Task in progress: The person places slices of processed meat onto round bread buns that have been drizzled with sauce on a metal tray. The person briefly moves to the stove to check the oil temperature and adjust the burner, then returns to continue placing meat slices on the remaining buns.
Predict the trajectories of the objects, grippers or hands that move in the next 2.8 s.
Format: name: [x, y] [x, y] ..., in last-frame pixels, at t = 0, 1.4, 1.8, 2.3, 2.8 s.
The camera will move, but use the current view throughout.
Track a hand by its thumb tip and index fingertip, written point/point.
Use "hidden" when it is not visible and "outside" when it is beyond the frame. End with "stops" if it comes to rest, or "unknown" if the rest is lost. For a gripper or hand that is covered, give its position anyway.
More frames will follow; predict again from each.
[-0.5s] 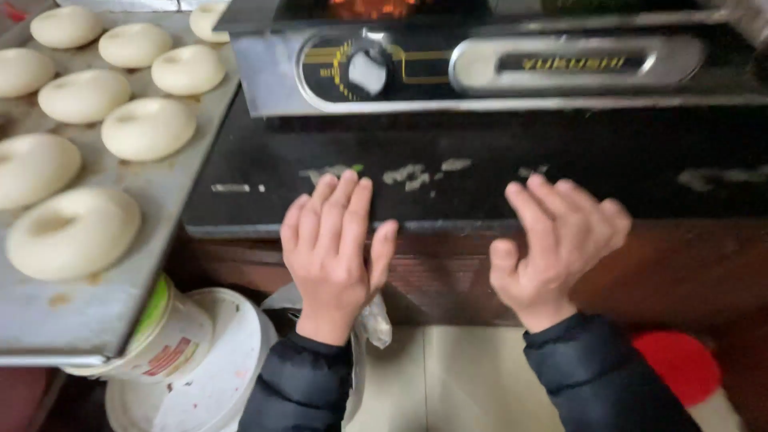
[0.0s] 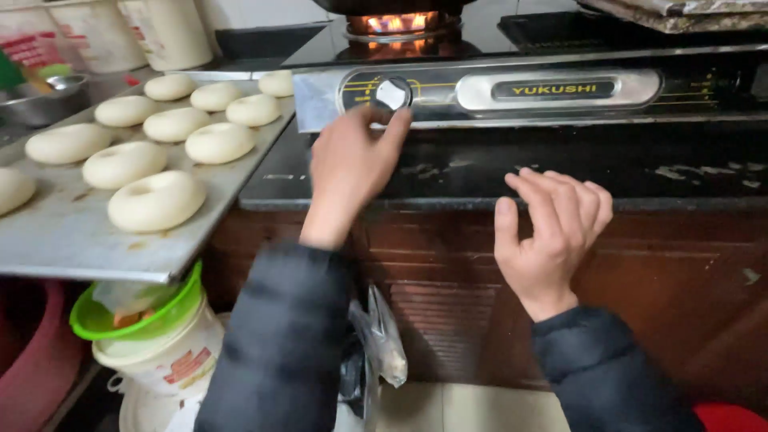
left hand: [405, 116]/[387, 131] [404, 83]/[379, 104] stops
right hand: [503, 195]/[504, 181] [477, 112]/[491, 136] [476, 116]/[483, 99] [471, 119]/[482, 104] [468, 122]/[481, 114]

